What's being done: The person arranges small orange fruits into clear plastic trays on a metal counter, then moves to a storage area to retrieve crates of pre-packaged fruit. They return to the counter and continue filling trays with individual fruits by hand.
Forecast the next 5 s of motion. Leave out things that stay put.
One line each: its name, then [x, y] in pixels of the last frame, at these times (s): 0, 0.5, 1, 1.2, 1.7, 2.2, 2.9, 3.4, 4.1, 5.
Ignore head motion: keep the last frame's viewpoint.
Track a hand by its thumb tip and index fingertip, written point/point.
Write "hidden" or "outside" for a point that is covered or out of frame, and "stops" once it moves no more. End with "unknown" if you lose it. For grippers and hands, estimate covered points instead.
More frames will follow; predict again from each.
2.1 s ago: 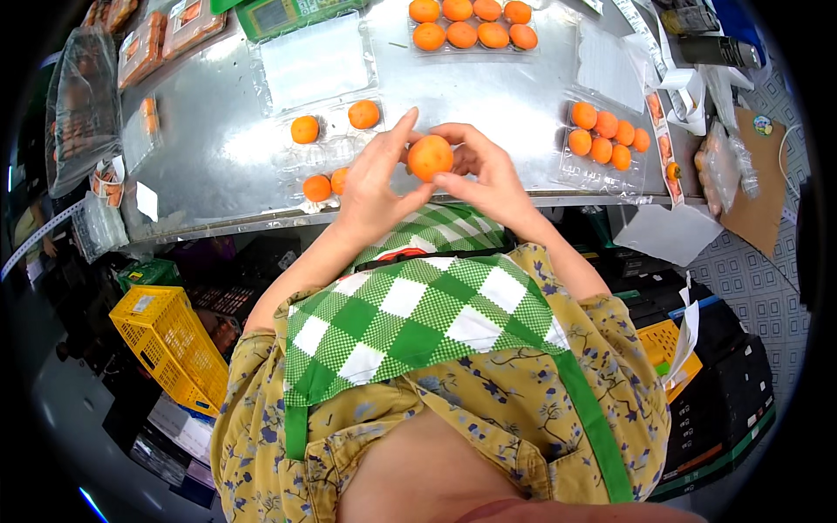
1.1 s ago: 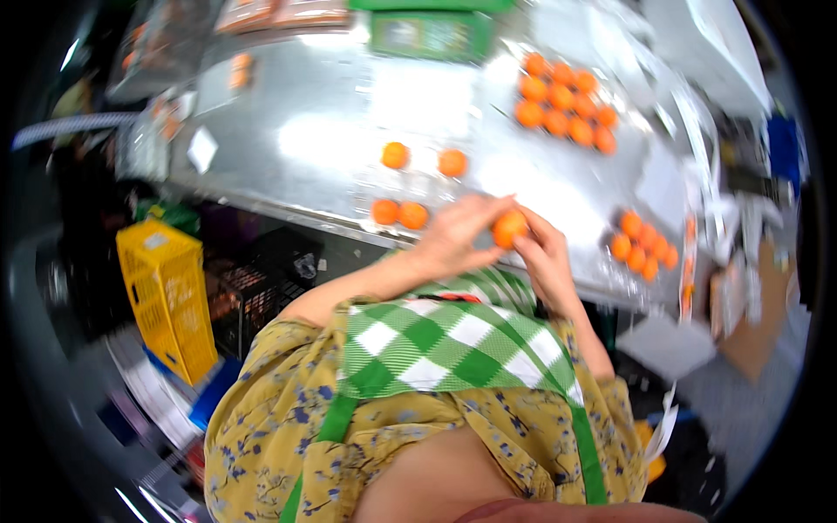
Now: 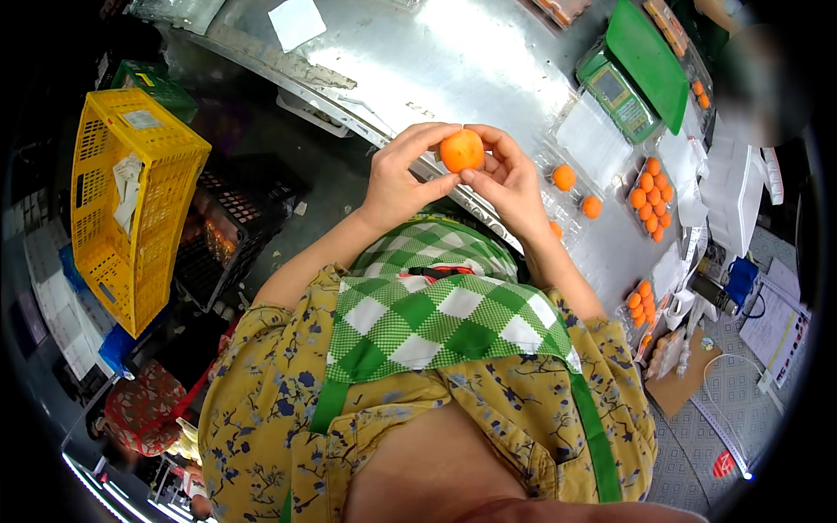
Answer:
small orange fruit: [462, 150] [458, 161] [358, 148] outside hidden hidden hidden hidden hidden hidden
yellow crate with label strips: [131, 203] [131, 203] [131, 203] [131, 203] [131, 203] [122, 222] [152, 212] [145, 216] [125, 204] [125, 204]
green crate of packaged fruit: [154, 86] [154, 86] [154, 86] [154, 86] [154, 86] [154, 86] [154, 86] [154, 86] [154, 86] [152, 140]
left hand: [452, 174]/[455, 128] [448, 181]/[451, 143] [356, 216]/[311, 178] [274, 250]/[235, 231] [219, 319]/[201, 322] [199, 346]/[191, 344] [132, 326]/[128, 319] [103, 275]/[101, 267] [95, 175]/[93, 160] [117, 78]/[124, 62]
right hand: [465, 171]/[468, 130] [452, 177]/[457, 140] [357, 148]/[346, 126] outside [114, 162]/[129, 160] [130, 289]/[117, 282] [143, 253]/[146, 254] [153, 261]/[144, 253] [83, 250]/[81, 244] [115, 226]/[116, 219]

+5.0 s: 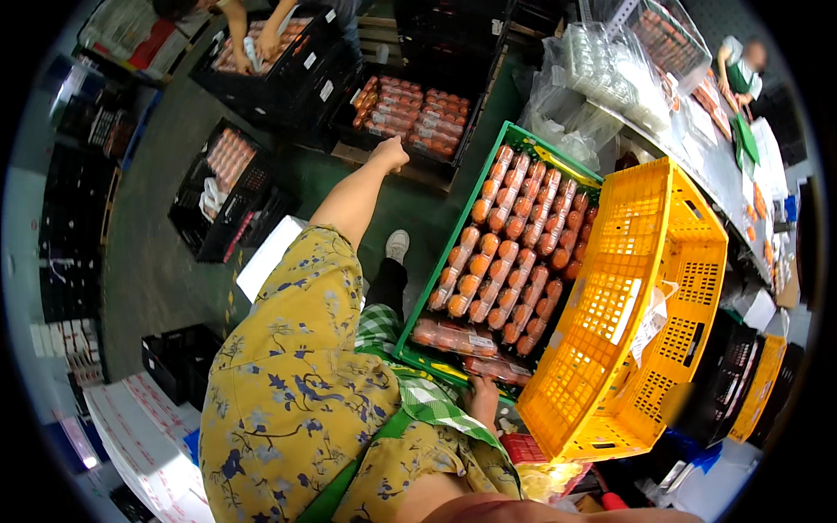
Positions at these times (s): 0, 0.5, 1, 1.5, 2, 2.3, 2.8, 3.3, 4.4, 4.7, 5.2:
yellow crate with label strips: [628, 311] [628, 311] [628, 311] [628, 311] [628, 311] [628, 311] [628, 311] [628, 311] [638, 326] [649, 291] [649, 291]
green crate of packaged fruit: [504, 259] [518, 271] [507, 282] [506, 264] [496, 255] [493, 252] [488, 263] [489, 268] [492, 276] [493, 268] [493, 284]
left hand: [400, 157]/[396, 135] [400, 120]/[401, 106] [498, 127]/[505, 121] [571, 186]/[568, 180] [549, 175]/[534, 172] [519, 160]/[504, 162] [523, 170]/[510, 171] [506, 159]/[491, 163] [511, 160]/[498, 163] [516, 164]/[504, 165] [570, 185]/[580, 168]
right hand: [470, 392]/[471, 380] [473, 410]/[496, 406] [460, 399]/[454, 406] [472, 411]/[460, 398] [486, 414]/[466, 403] [500, 408]/[481, 401] [498, 409]/[485, 399] [500, 400]/[483, 399] [614, 375]/[632, 379] [535, 383]/[552, 395] [479, 405]/[474, 410]

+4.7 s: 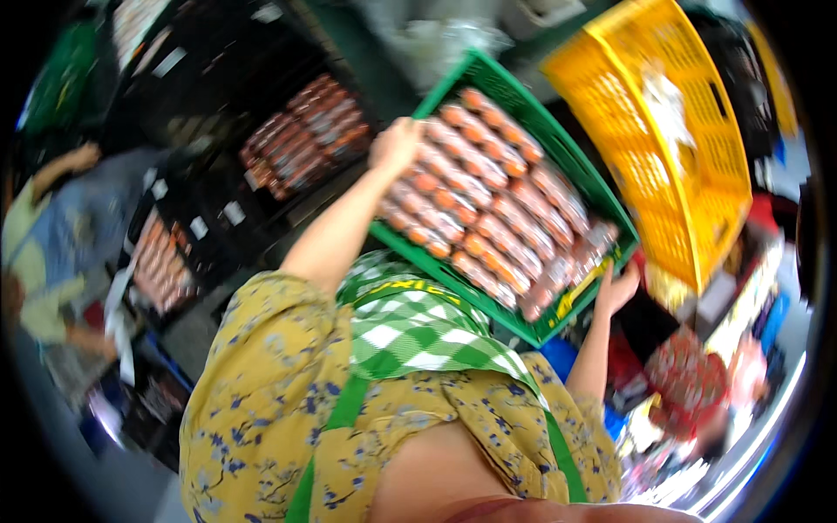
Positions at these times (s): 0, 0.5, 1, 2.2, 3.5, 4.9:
green crate of packaged fruit: [497, 207] [506, 197] [511, 198] [397, 165] stops
black crate of packaged fruit: [305, 136] [305, 136] [305, 136] [306, 146] [292, 171] [273, 174]
left hand: [418, 122]/[408, 128] [480, 74]/[469, 43] [471, 75]/[449, 41] [263, 194]/[256, 199] [248, 243]/[246, 245] [220, 270]/[222, 272]
right hand: [611, 262]/[631, 259] [585, 284]/[585, 287] [588, 287]/[582, 288] [375, 97]/[387, 87] [363, 67]/[371, 71] [320, 50]/[332, 52]

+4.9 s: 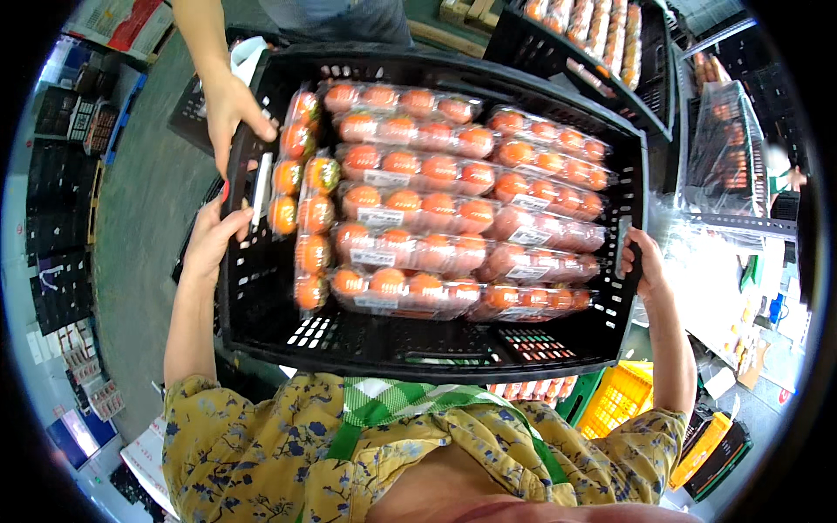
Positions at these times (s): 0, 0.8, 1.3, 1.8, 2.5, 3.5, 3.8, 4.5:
green crate of packaged fruit: [543, 392] [543, 392] [543, 392] [563, 377] [572, 400] [570, 412] [539, 408] [472, 371]
black crate of packaged fruit: [432, 209] [441, 202] [385, 96] [530, 143] stops
left hand: [250, 209]/[246, 210] [207, 215]/[204, 218] [205, 253]/[213, 232] [607, 381]/[615, 366] [619, 370]/[609, 361] [533, 387]/[517, 387] [400, 406]/[389, 409] [303, 402]/[307, 407]
right hand: [631, 228]/[630, 243] [624, 176]/[617, 180] [706, 347]/[729, 325] [557, 465]/[553, 473] [562, 465]/[558, 463] [639, 449]/[632, 454] [647, 412]/[641, 419] [621, 325]/[620, 330]

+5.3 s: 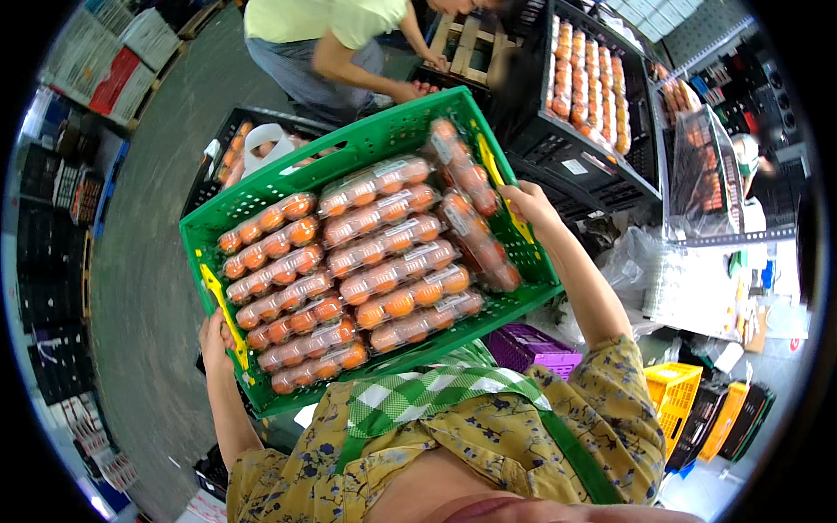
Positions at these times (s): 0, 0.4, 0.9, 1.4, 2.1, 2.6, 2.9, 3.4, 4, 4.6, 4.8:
yellow crate with label strips: [670, 403] [670, 403] [670, 403] [670, 403] [670, 403] [670, 403] [636, 396] [619, 389] [627, 406] [593, 443] [553, 439]
green crate of packaged fruit: [366, 255] [377, 255] [376, 257] [332, 209] [560, 337] stops
left hand: [218, 309]/[221, 321] [218, 313]/[229, 323] [209, 309]/[220, 321] [201, 284]/[209, 292] [551, 407]/[554, 407] [608, 467]/[615, 452] [624, 457]/[623, 438] [615, 457]/[615, 446] [599, 468]/[594, 463] [557, 514]/[556, 508] [519, 519]/[515, 513]
right hand: [500, 188]/[500, 199] [495, 180]/[495, 191] [484, 178]/[487, 191] [552, 347]/[572, 333] [490, 468]/[491, 465] [451, 494]/[449, 491] [525, 507]/[524, 506] [599, 479]/[599, 476] [658, 447]/[657, 432] [629, 468]/[634, 454] [604, 463]/[607, 450]

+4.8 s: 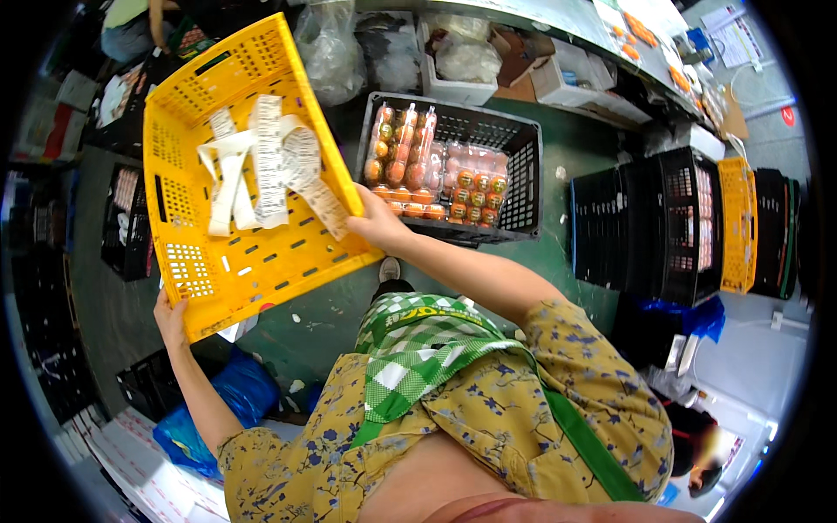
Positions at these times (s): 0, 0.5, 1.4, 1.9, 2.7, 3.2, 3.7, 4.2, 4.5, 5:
yellow crate with label strips: [255, 180] [287, 149] [295, 127] stops
left hand: [184, 300]/[176, 279] [203, 232]/[197, 216] [373, 166]/[350, 143] [540, 104]/[530, 79] [629, 41]/[628, 29] [625, 43]/[618, 33] [618, 37]/[610, 27] [638, 42]/[625, 34] stops
right hand: [351, 223]/[345, 190] [340, 242]/[347, 214] [572, 258]/[569, 247] [621, 176]/[620, 190] [637, 74]/[636, 73] [640, 64]/[639, 63] [625, 55]/[620, 40] [637, 48]/[629, 38] [639, 44]/[628, 35] [637, 41]/[627, 37]

